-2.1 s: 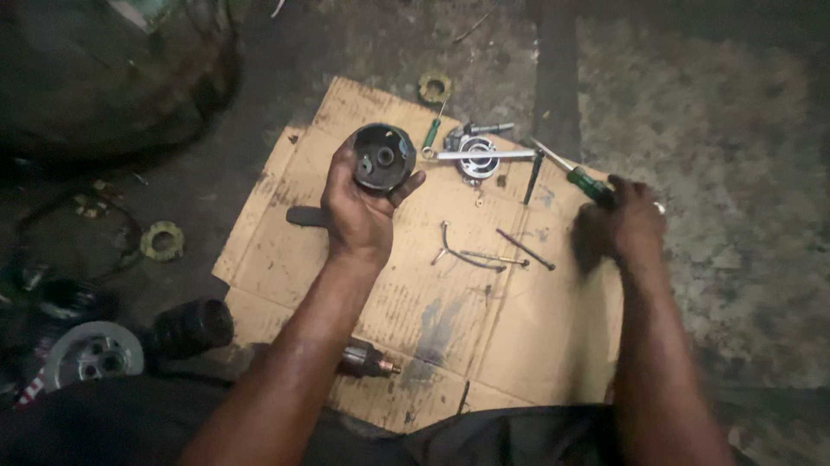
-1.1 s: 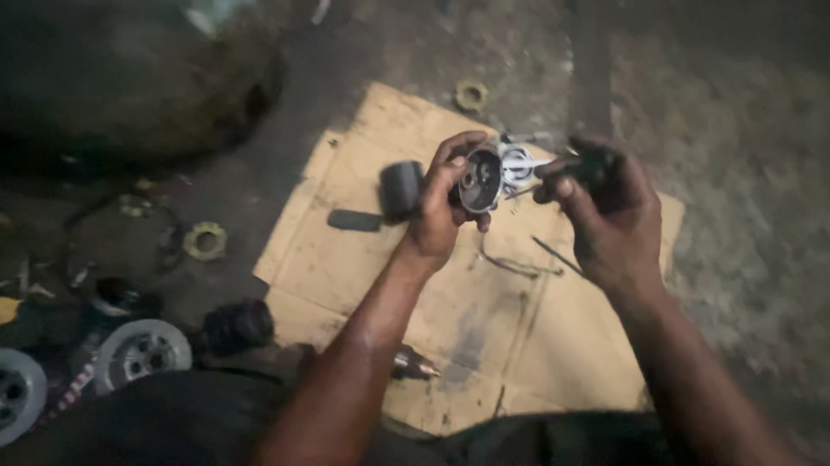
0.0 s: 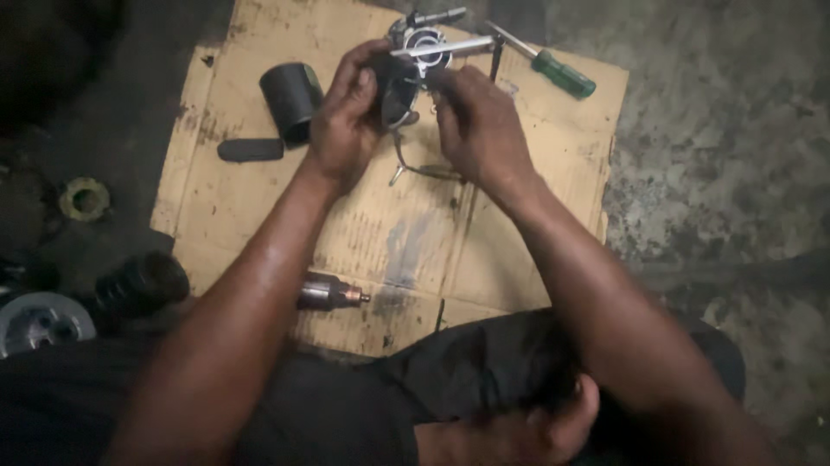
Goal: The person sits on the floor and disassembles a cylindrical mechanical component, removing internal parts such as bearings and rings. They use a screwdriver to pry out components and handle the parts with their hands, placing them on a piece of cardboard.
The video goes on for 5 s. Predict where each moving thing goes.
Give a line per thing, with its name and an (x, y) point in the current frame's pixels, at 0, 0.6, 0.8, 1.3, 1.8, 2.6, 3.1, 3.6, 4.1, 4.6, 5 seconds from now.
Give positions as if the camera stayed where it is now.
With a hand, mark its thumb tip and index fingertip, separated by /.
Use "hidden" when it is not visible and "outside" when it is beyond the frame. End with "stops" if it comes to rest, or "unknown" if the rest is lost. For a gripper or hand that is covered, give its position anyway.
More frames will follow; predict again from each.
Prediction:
black round motor end cap: (398, 91) (390, 78) (372, 84) (388, 83) (380, 92) (391, 107) (387, 114) (395, 125) (404, 134) (386, 111) (386, 106)
left hand: (363, 73)/(382, 45) (350, 61)/(373, 31) (325, 55)/(355, 34) (340, 61)/(368, 35) (329, 59)/(367, 49) (355, 59)/(405, 77) (350, 47)/(407, 104) (373, 75)/(408, 113) (392, 82)/(412, 135) (365, 59)/(408, 104) (356, 64)/(406, 88)
right hand: (440, 99)/(431, 79) (429, 99)/(423, 77) (424, 97)/(417, 86) (421, 105)/(419, 91) (415, 121)/(408, 101) (425, 106)/(424, 98) (434, 108)/(421, 92) (427, 108)/(419, 95) (431, 100)/(424, 87) (414, 100)/(412, 88) (392, 124)/(392, 110)

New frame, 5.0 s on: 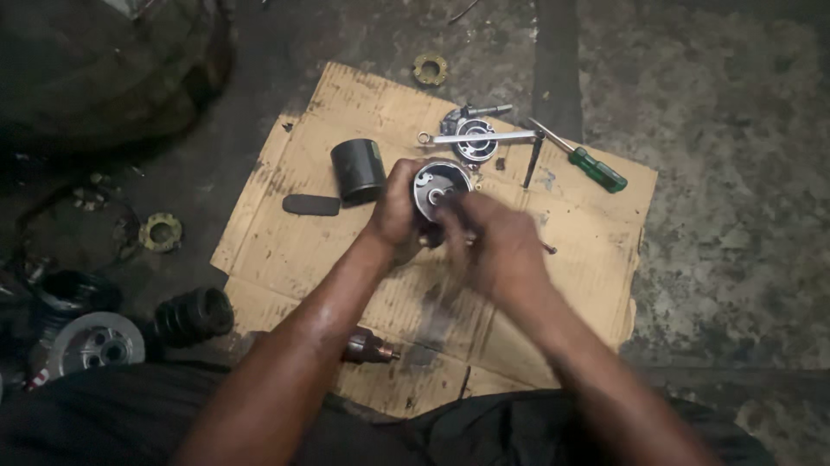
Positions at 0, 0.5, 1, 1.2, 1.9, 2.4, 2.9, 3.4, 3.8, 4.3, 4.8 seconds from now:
black round motor end cap: (441, 192) (437, 194) (441, 203) (439, 204) (438, 200) (445, 202) (443, 190) (445, 194) (446, 198) (448, 207) (436, 193)
small green screwdriver: hidden hidden hidden hidden hidden hidden (513, 181) (488, 189) (483, 191) (477, 194) (470, 196)
left hand: (419, 155)/(460, 179) (413, 158)/(457, 183) (427, 161)/(463, 193) (426, 161)/(463, 201) (428, 154)/(452, 202) (434, 156)/(450, 197) (428, 141)/(454, 173) (436, 143)/(458, 175) (440, 146)/(456, 181) (451, 161)/(458, 191) (410, 145)/(452, 162)
right hand: (450, 214)/(452, 202) (458, 206)/(456, 194) (470, 200)/(466, 188) (479, 206)/(470, 190) (486, 212)/(469, 197) (493, 209)/(479, 195) (504, 183)/(506, 178) (480, 198)/(486, 182) (486, 209)/(471, 191) (491, 218)/(469, 201) (471, 204)/(470, 192)

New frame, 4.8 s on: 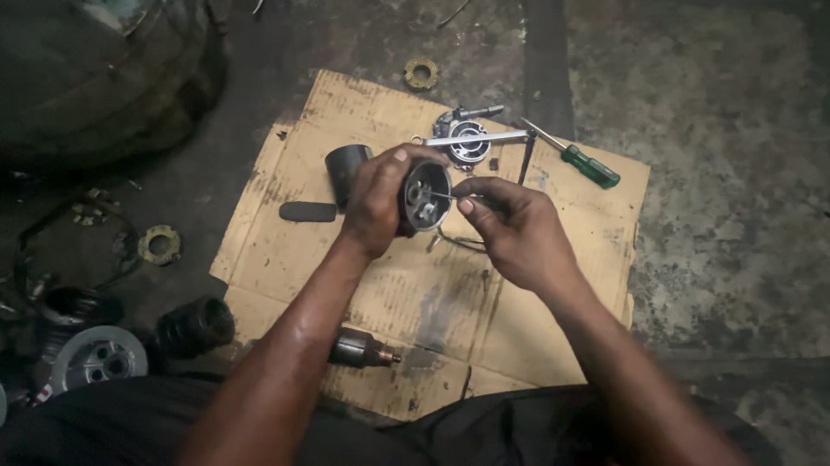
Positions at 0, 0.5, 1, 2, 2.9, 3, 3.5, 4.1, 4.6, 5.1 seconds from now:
black round motor end cap: (425, 195) (426, 185) (443, 182) (440, 200) (364, 138) (373, 135) (357, 133) (399, 164) (441, 182) (443, 199)
small green screwdriver: (460, 198) (450, 194) (461, 181) hidden (453, 198) (422, 220) (434, 203) (505, 173) (477, 183) (477, 187)
left hand: (398, 149)/(441, 164) (390, 161)/(428, 148) (399, 169)/(432, 148) (409, 157)/(451, 167) (303, 129)/(375, 112) (308, 125)/(386, 110) (292, 124)/(364, 106) (343, 134)/(403, 124) (396, 145)/(444, 144) (411, 156)/(460, 167)
right hand: (461, 206)/(460, 194) (458, 195)/(454, 192) (466, 183)/(463, 180) (482, 200)/(468, 190) (475, 178)/(462, 208) (444, 199)/(439, 228) (436, 213)/(429, 192) (520, 179)/(503, 168) (478, 189)/(481, 174) (483, 192)/(484, 183)

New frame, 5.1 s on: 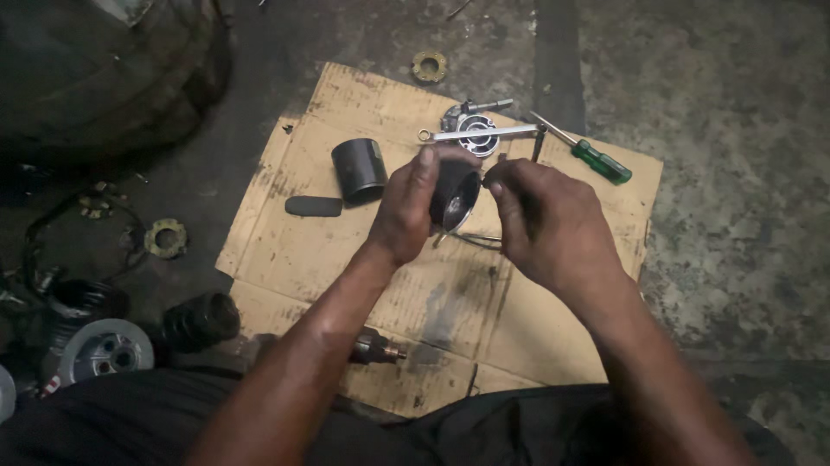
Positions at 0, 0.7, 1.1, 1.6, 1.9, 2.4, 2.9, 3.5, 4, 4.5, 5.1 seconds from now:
black round motor end cap: (455, 195) (448, 186) (363, 134) (381, 128) (391, 136) (456, 176) (463, 190) (455, 196) (470, 208) (397, 140) (390, 139)
small green screwdriver: (490, 183) (480, 192) (477, 179) (465, 187) (486, 185) (518, 165) (508, 182) (494, 186) (501, 187) (485, 181) (469, 186)
left hand: (423, 152)/(472, 162) (410, 150)/(457, 152) (305, 118)/(362, 94) (314, 114)/(385, 86) (327, 117)/(403, 94) (417, 144)/(465, 133) (432, 154)/(478, 147) (425, 149)/(484, 161) (451, 170)/(489, 178) (334, 127)/(407, 102) (325, 126)/(401, 97)
right hand: (496, 188)/(497, 179) (498, 189)/(478, 187) (500, 188)/(483, 177) (479, 199)/(469, 187) (499, 177)/(493, 179) (514, 172)/(528, 153) (501, 183)/(508, 166) (498, 181)/(509, 174) (494, 195)/(511, 188) (498, 176)/(499, 172) (476, 199)/(479, 182)

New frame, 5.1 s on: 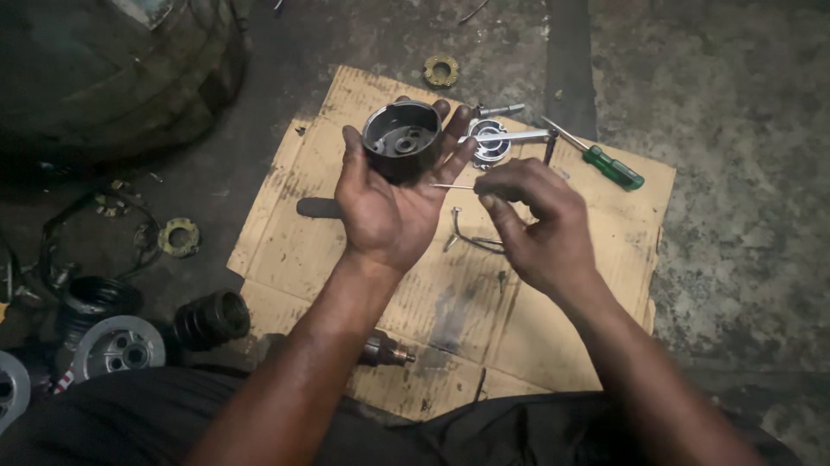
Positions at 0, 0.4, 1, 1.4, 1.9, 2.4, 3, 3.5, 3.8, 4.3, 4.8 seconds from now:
black round motor end cap: (402, 140) (445, 165) (472, 190) (472, 192) (467, 196) (447, 193) (400, 136) (393, 137) (420, 155) (426, 160) (430, 173)
small green screwdriver: (480, 188) (558, 161) (519, 174) (514, 173) (506, 190) (493, 198) (500, 185) (495, 192) (511, 238) (541, 363) (541, 363)
curved wire with terminal bolt: (463, 238) (463, 238) (463, 238) (463, 238) (463, 238) (463, 238) (463, 238) (463, 238) (463, 238) (461, 235) (488, 176)
left hand: (339, 126)/(414, 99) (391, 128)/(453, 118) (427, 144)/(493, 143) (437, 148)/(494, 152) (448, 156)/(488, 160) (423, 144)/(473, 180) (335, 119)/(424, 107) (326, 122)/(415, 109) (352, 125)/(438, 108) (380, 136)/(430, 117) (383, 147)/(410, 136)
right hand: (486, 201)/(489, 184) (558, 164)/(558, 155) (516, 193)/(508, 175) (514, 194)/(502, 174) (500, 197)/(499, 191) (495, 211)/(481, 195) (505, 190)/(499, 175) (508, 182)/(503, 193) (500, 249)/(491, 250) (476, 244)/(473, 232) (507, 186)/(511, 157)

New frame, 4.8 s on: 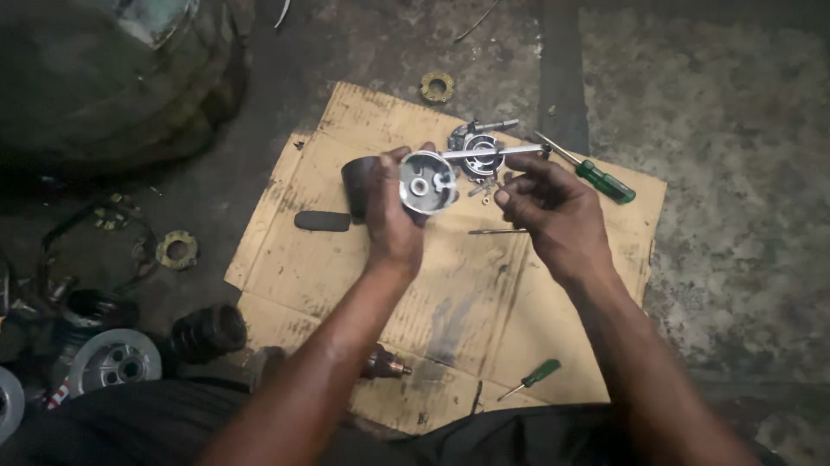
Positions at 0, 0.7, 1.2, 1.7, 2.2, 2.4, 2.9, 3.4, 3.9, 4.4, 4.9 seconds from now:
black round motor end cap: (427, 183) (473, 217) (465, 199) (458, 200) (433, 199) (430, 199) (432, 218) (442, 213) stops
curved wire with terminal bolt: (482, 188) (479, 193) (468, 195) (467, 202) (457, 213) (450, 220) (405, 252) (410, 256) (415, 247) stops
left hand: (380, 158)/(407, 147) (450, 196)/(464, 166) (445, 197)/(454, 152) (452, 188)/(454, 158) (433, 185)/(426, 156) (430, 184)/(434, 162) (425, 194)/(438, 175) (437, 192)/(446, 175) stops
right hand: (502, 196)/(506, 167) (481, 203)/(483, 196) (479, 227)/(485, 185) (475, 230)/(473, 218) (528, 184)/(533, 162) (553, 176)/(560, 167) (501, 229)/(488, 199) (495, 211)/(493, 203) (478, 201)/(476, 189) (484, 191)/(473, 204) (495, 186)/(484, 203)

